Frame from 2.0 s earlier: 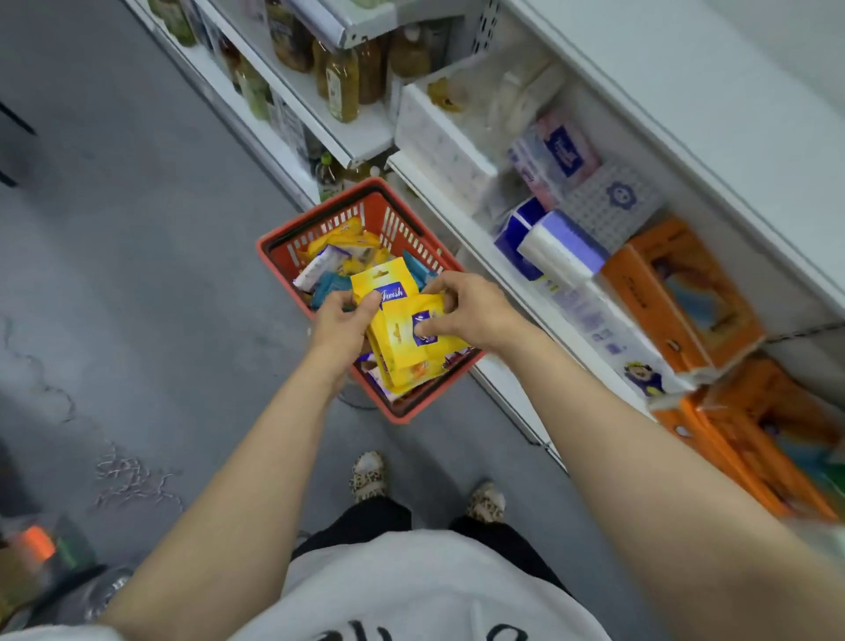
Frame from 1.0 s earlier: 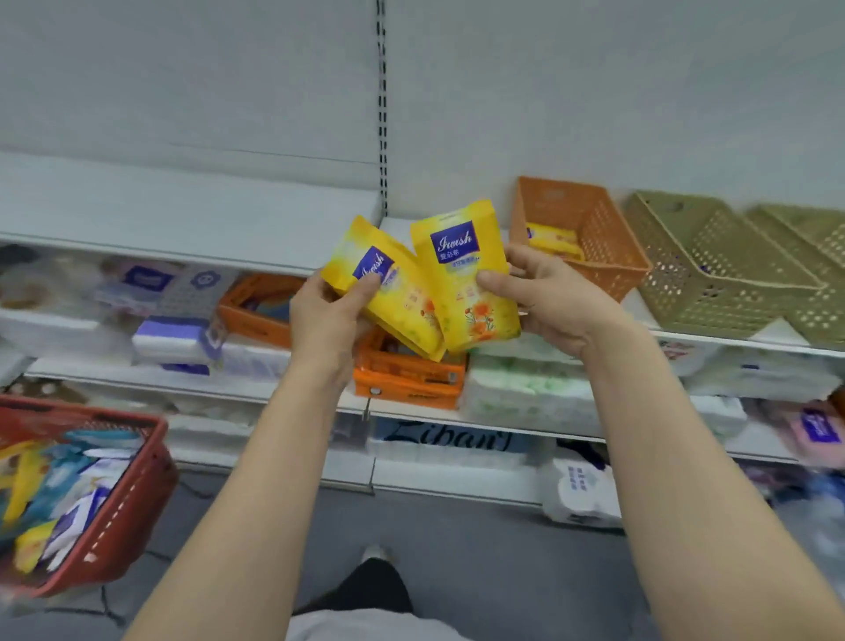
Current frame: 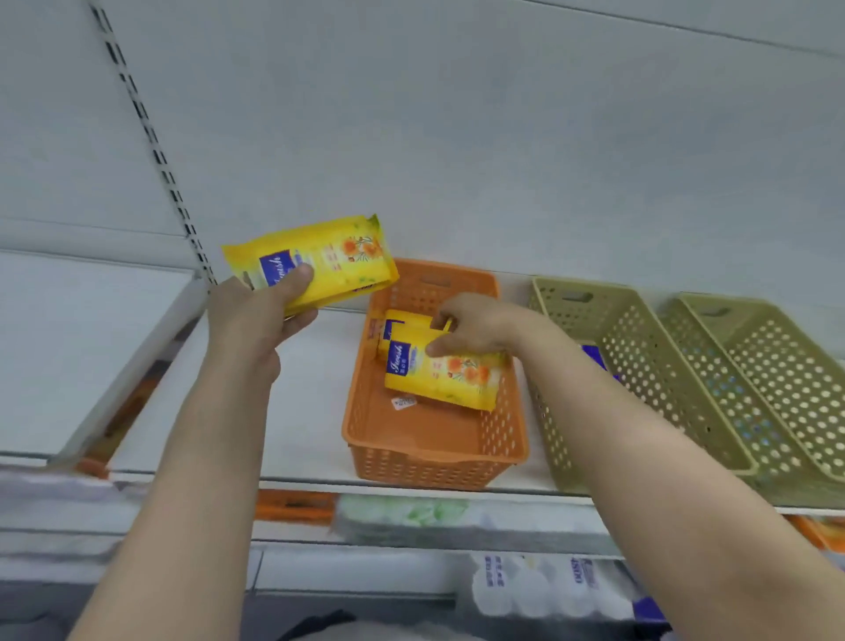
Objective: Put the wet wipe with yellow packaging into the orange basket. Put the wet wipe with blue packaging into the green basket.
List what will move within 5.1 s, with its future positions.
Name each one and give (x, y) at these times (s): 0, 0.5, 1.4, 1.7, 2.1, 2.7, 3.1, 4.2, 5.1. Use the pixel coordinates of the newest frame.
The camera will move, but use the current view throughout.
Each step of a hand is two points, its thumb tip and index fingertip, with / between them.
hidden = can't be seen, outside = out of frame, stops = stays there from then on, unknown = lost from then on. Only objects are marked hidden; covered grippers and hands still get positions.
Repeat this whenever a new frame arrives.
yellow wet wipe pack: (444, 369) (416, 394) (412, 384) (411, 381) (411, 381) (411, 381) (411, 381) hidden hidden
yellow wet wipe pack: (314, 263) (334, 274) (443, 392) (433, 422) (426, 432) (425, 432) (425, 424) hidden hidden
left hand: (308, 265)/(283, 263) (326, 270)/(307, 267) (379, 318)/(366, 298) (379, 315)/(366, 297) (379, 315)/(372, 302) (378, 325)/(371, 309) (383, 326)/(375, 311) outside outside
right hand: (422, 351)/(432, 330) (406, 396)/(411, 379) (437, 373)/(443, 353) (422, 410)/(420, 391) (419, 432)/(420, 402) (424, 433)/(416, 370) (431, 429)/(423, 368) outside outside

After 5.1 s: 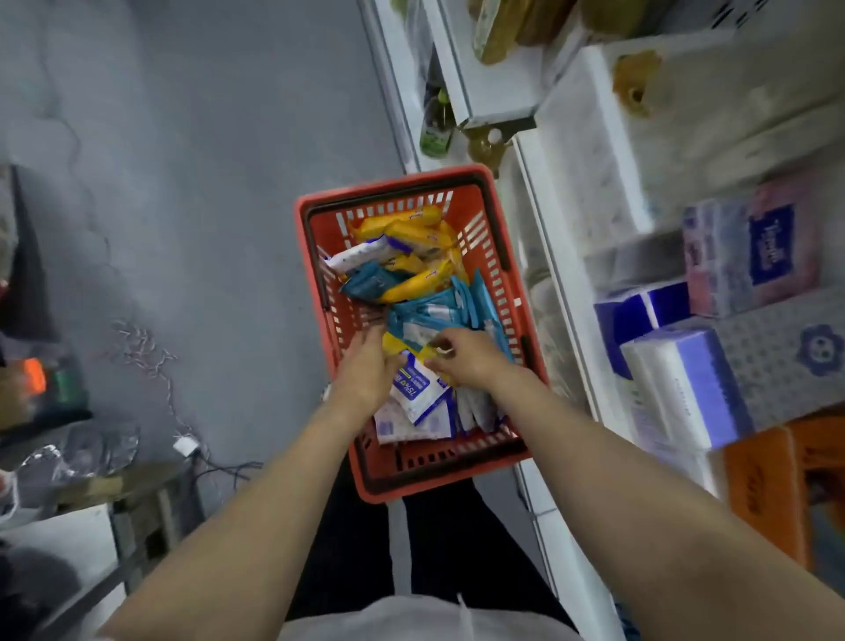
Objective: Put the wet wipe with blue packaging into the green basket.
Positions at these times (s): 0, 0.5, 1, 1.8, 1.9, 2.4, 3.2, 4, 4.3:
blue and white wet wipe pack: (417, 386) (429, 309) (459, 307) (576, 470) (615, 603) hidden hidden hidden hidden
yellow wet wipe pack: (399, 348) (398, 362) (397, 364) (437, 373) (456, 421) outside hidden hidden hidden
left hand: (402, 356)/(385, 325) (402, 333)/(382, 318) (404, 350)/(392, 340) (433, 359)/(417, 328) (453, 421)/(437, 365) outside unknown
right hand: (425, 363)/(435, 346) (436, 329)/(446, 325) (456, 323)/(463, 320) (542, 403)/(599, 366) (582, 465)/(640, 446) outside unknown

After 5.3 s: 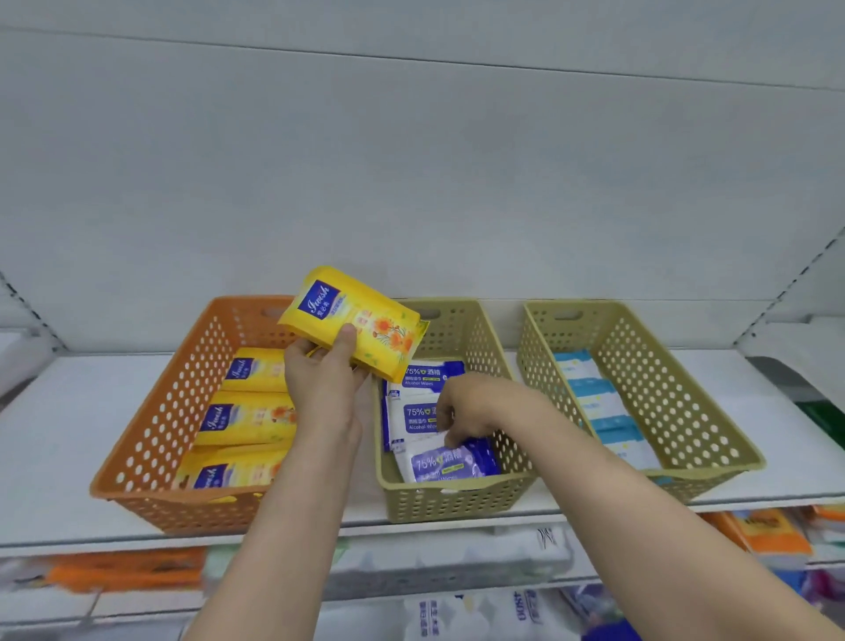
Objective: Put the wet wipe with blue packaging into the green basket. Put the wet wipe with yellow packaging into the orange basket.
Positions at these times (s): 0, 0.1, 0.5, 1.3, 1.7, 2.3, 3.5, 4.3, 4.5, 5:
blue and white wet wipe pack: (446, 461) (443, 468) (433, 469) (461, 459) (475, 454) (475, 454) hidden hidden hidden hidden
yellow wet wipe pack: (354, 322) (357, 322) (359, 322) (599, 302) (612, 361) (465, 297) (271, 363) stops
left hand: (351, 326)/(333, 323) (353, 323)/(335, 319) (361, 329)/(342, 319) (556, 329)/(528, 312) (555, 351)/(547, 333) (396, 287)/(374, 271) (184, 339)/(189, 324) (155, 335)/(151, 324) outside outside
right hand: (447, 443)/(442, 425) (451, 459)/(451, 438) (433, 452)/(452, 435) (608, 305)/(608, 293) (613, 349)/(606, 337) (469, 288)/(465, 274) (251, 366)/(264, 338) (222, 327)/(236, 300) (102, 284)/(107, 255) outside

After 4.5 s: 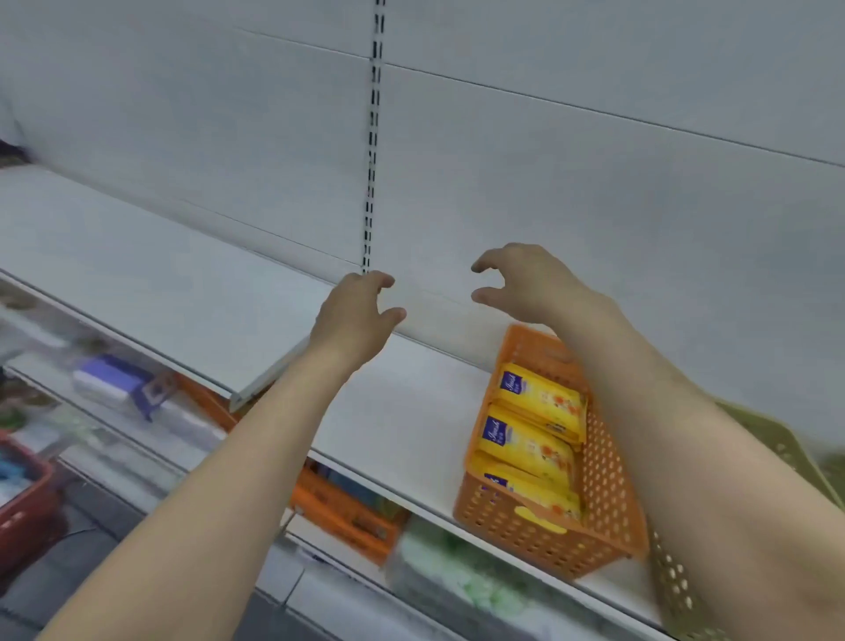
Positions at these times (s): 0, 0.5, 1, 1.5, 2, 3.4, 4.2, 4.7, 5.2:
blue and white wet wipe pack: hidden hidden outside outside outside outside (450, 593) (761, 444) (736, 415)
left hand: (403, 307)/(390, 279) outside outside outside outside outside (440, 581)/(432, 545) (772, 464)/(740, 424) (726, 415)/(708, 399)
right hand: (476, 292)/(476, 268) (36, 311)/(33, 269) outside outside outside outside outside outside (840, 504)/outside

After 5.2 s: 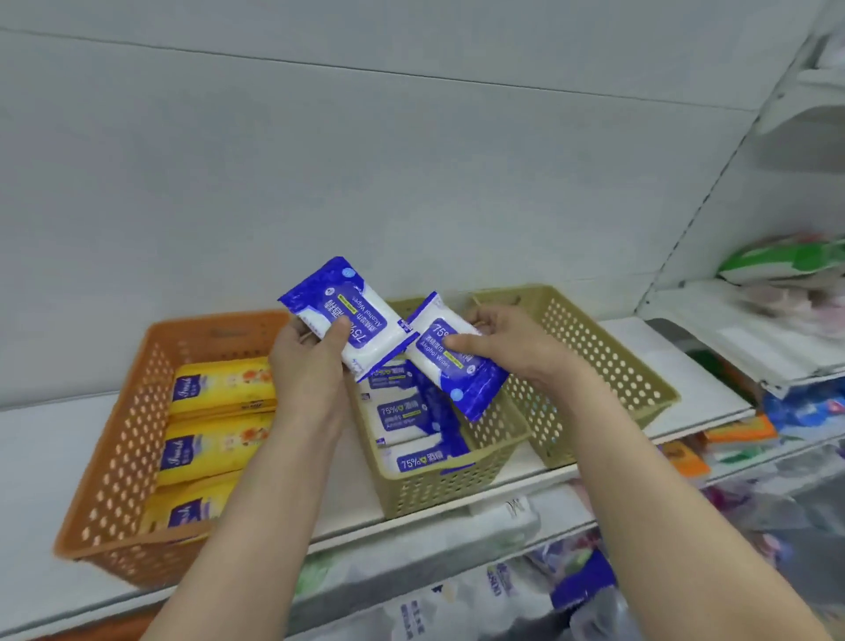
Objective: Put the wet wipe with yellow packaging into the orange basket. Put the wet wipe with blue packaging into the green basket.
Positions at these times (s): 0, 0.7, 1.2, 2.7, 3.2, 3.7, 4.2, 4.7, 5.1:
blue and white wet wipe pack: (456, 355) (399, 357) (399, 358) (399, 358) (399, 358) hidden hidden hidden hidden
blue and white wet wipe pack: (347, 317) (312, 318) (351, 317) (411, 405) (418, 408) (418, 408) hidden hidden hidden
left hand: (345, 320)/(335, 311) (309, 323)/(287, 322) (333, 320)/(330, 310) (354, 357)/(351, 345) (361, 352)/(330, 340) (15, 498)/outside unknown
right hand: (446, 342)/(454, 336) (384, 353)/(371, 333) (362, 278)/(356, 300) (385, 402)/(369, 351) (389, 384)/(375, 354) (182, 367)/(143, 314) outside unknown

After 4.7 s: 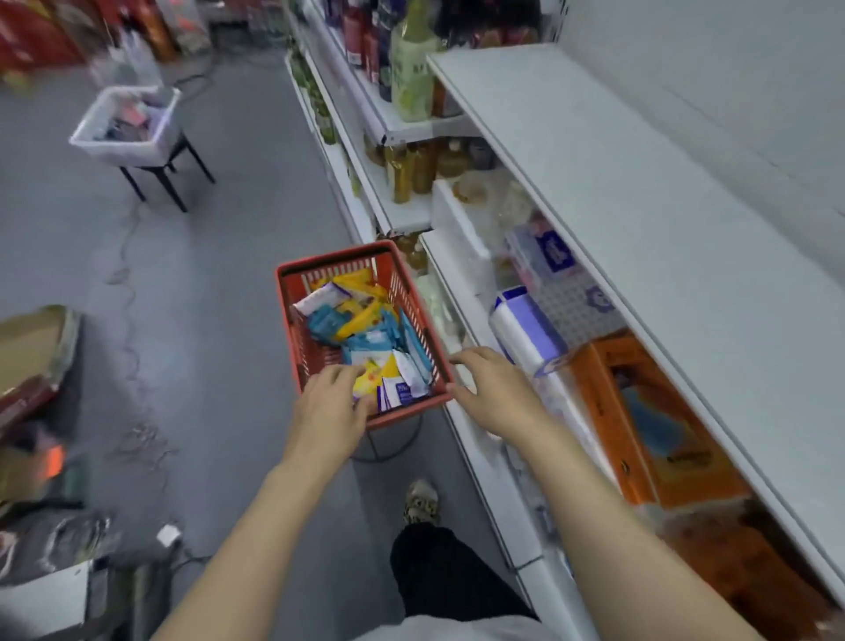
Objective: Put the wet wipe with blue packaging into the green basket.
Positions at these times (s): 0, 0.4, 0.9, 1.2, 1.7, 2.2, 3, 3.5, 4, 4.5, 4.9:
blue and white wet wipe pack: hidden (399, 351) (396, 352) (372, 347) (381, 353) (402, 333) (388, 331) (408, 370) outside hidden hidden
yellow wet wipe pack: (368, 381) (368, 381) (368, 381) (368, 381) (366, 381) (365, 381) (350, 358) (377, 378) (606, 591) hidden hidden
left hand: (368, 400)/(363, 372) (351, 370)/(336, 361) (356, 363)/(342, 360) (361, 347)/(358, 347) (368, 348)/(366, 352) (369, 369)/(353, 376) (346, 339)/(323, 333) (360, 345)/(343, 344) (590, 594)/(586, 553) unknown
right hand: (451, 388)/(455, 364) (392, 365)/(405, 357) (399, 347)/(404, 353) (380, 338)/(381, 334) (379, 346)/(386, 343) (401, 332)/(409, 332) (387, 324)/(388, 324) (395, 371)/(407, 361) outside unknown

